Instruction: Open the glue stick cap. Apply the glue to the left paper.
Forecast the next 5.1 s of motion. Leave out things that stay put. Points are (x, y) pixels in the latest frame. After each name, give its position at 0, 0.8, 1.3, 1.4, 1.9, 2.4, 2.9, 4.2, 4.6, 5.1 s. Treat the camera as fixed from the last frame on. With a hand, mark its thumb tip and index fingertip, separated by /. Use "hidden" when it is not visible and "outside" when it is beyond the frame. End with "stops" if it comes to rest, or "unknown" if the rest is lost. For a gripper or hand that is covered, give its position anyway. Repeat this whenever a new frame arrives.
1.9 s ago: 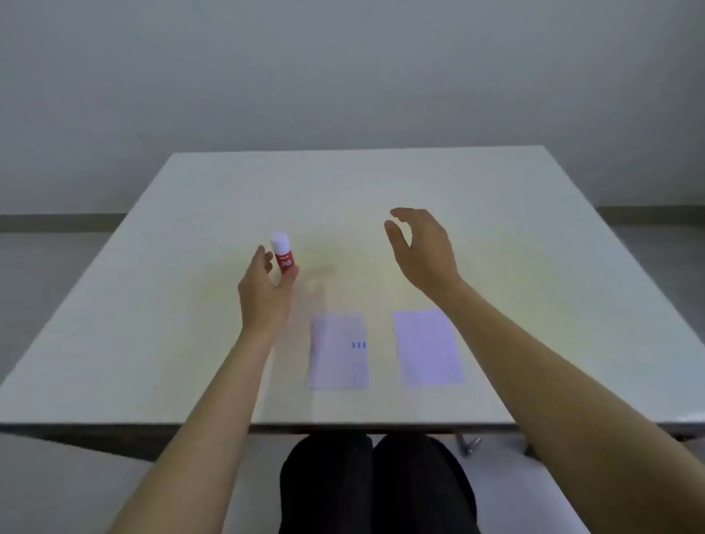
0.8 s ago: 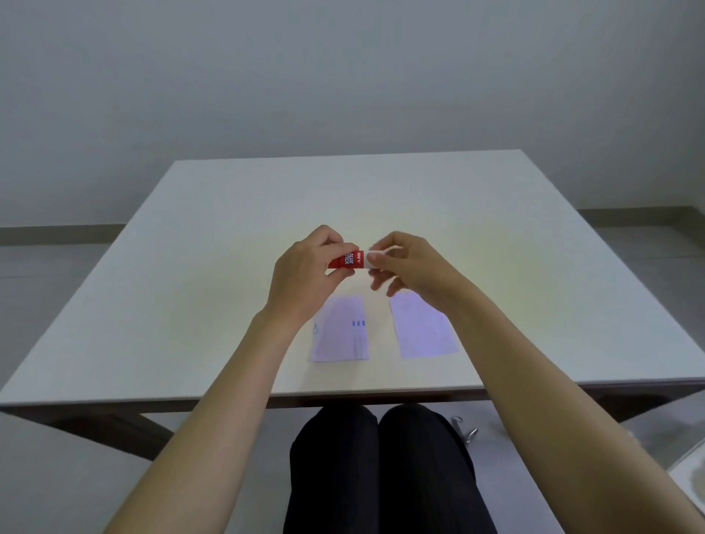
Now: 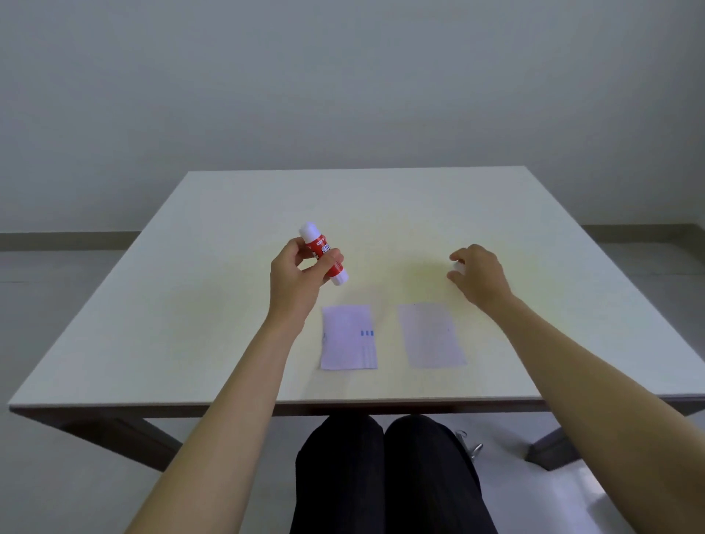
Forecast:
red and white glue stick: (324, 253) (348, 250) (357, 254) (358, 254) (357, 247) (359, 250) (371, 288) (356, 336) (379, 334) (401, 302)
left hand: (334, 253)/(327, 247) (356, 243)/(355, 241) (364, 247)/(363, 247) (365, 248)/(364, 248) (360, 243)/(363, 241) (359, 246)/(367, 243) (335, 350)/(330, 295) (335, 362)/(329, 298) stops
right hand: (454, 272)/(453, 259) (381, 247)/(367, 262) (382, 249)/(370, 282) (387, 242)/(378, 284) (382, 244)/(370, 266) (373, 244)/(362, 252) (370, 281)/(363, 292) (350, 338)/(348, 346) (374, 330)/(371, 343) (400, 297)/(393, 310)

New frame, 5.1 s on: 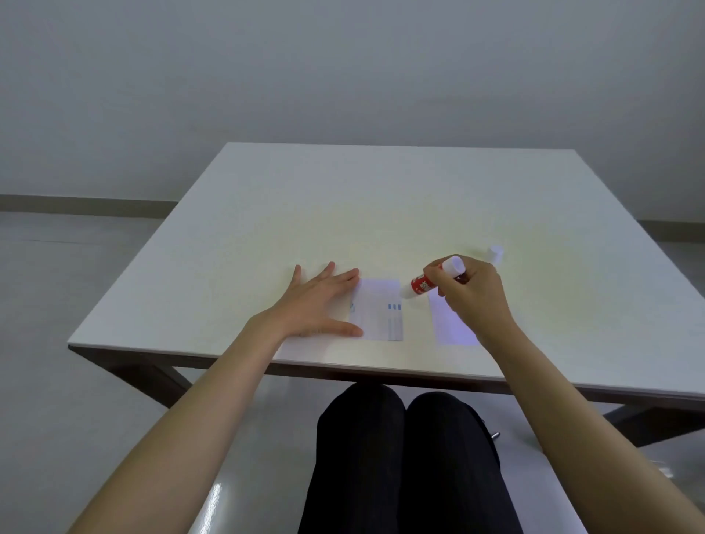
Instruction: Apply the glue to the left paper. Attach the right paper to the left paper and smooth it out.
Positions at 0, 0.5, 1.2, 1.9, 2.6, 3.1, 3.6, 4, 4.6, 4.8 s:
red and white glue stick: (433, 277) (403, 254) (336, 222) (329, 234) stops
paper slip with printed text: (377, 309) (377, 309) (377, 309) (382, 292) (443, 266) (462, 290) (462, 304) (462, 307) (459, 312) (451, 309)
left hand: (364, 331)/(359, 270) (370, 259)/(367, 233) (337, 202)/(336, 209) (336, 230)/(321, 211) (410, 274)/(420, 283) (430, 294)/(435, 300) (429, 303)/(435, 310) (428, 306)/(428, 317) (439, 307)/(433, 269) (444, 326)/(437, 280)
right hand: (433, 272)/(425, 284) (408, 257)/(392, 261) (390, 288)/(385, 281) (371, 361)/(375, 354) (482, 283)/(475, 285) (490, 303)/(490, 311) (483, 319)/(493, 328) (485, 323)/(494, 332) (481, 321)/(475, 294) (472, 316)/(468, 289)

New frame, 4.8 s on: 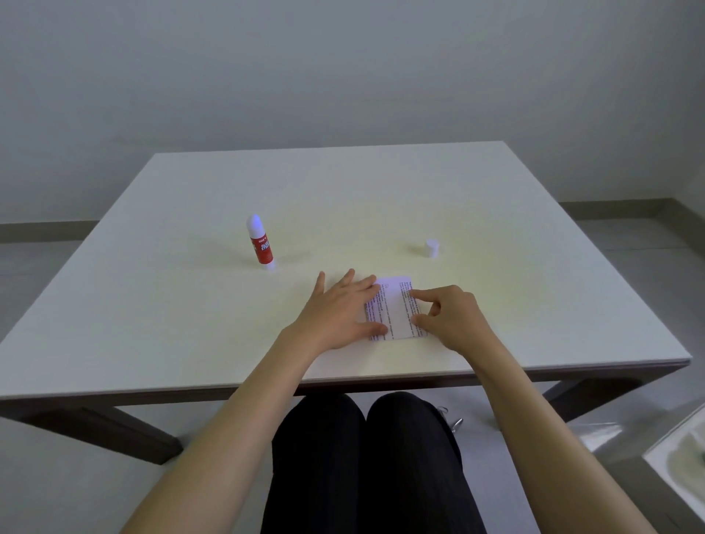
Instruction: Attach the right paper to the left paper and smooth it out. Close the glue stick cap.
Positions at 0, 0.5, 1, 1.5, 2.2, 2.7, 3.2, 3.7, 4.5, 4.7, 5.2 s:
red and white glue stick: (261, 243) (261, 243) (261, 243) (261, 243) (261, 243) (261, 243) (261, 243) (261, 243) (318, 237) stops
paper slip with printed text: (393, 308) (355, 302) (355, 299) (355, 299) (355, 299) (352, 302) stops
left hand: (386, 326)/(378, 280) (345, 325)/(342, 273) (347, 323)/(342, 270) (347, 326)/(342, 273) (347, 327)/(342, 273) (347, 328)/(341, 273) (344, 327)/(339, 271) (270, 245)/(246, 234) (323, 231)/(326, 234) stops
right hand: (413, 313)/(409, 286) (366, 307)/(380, 281) (314, 340)/(332, 285) (334, 349)/(340, 296) (326, 353)/(329, 296) (351, 310)/(356, 267) (352, 329)/(359, 276) (350, 319)/(359, 261) (333, 261)/(339, 265) (334, 257)/(353, 260) (330, 260)/(347, 255)

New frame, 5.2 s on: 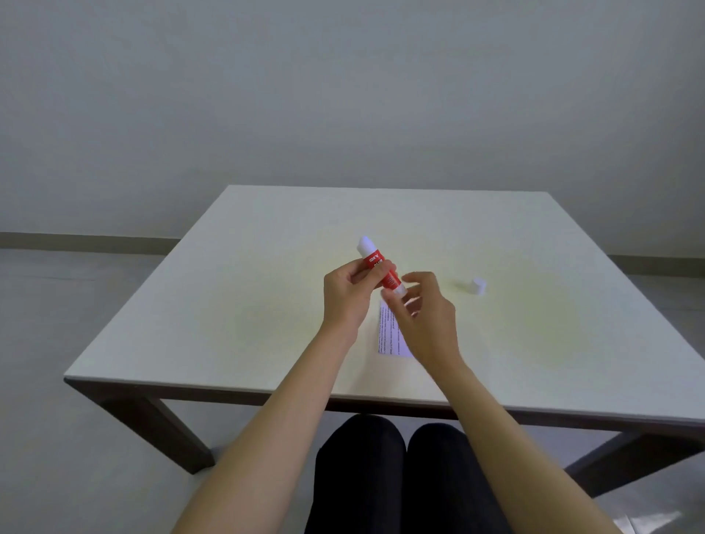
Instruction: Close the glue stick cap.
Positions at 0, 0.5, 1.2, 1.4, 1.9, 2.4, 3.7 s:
red and white glue stick: (382, 268) (380, 267) (346, 273) (350, 274) (374, 280) (375, 280) (333, 270)
small white glue cap: (478, 286) (478, 286) (477, 287) (477, 287) (397, 260) (398, 267) (333, 250)
left hand: (389, 261)/(392, 263) (388, 257)/(391, 264) (354, 273)/(355, 264) (359, 275)/(361, 267) (378, 286)/(377, 270) (383, 282)/(387, 274) (332, 267)/(331, 267)
right hand: (389, 286)/(401, 284) (398, 272)/(399, 281) (477, 288)/(476, 266) (472, 288)/(469, 276) (399, 268)/(390, 251) (392, 264)/(389, 251) (400, 334)/(389, 327)

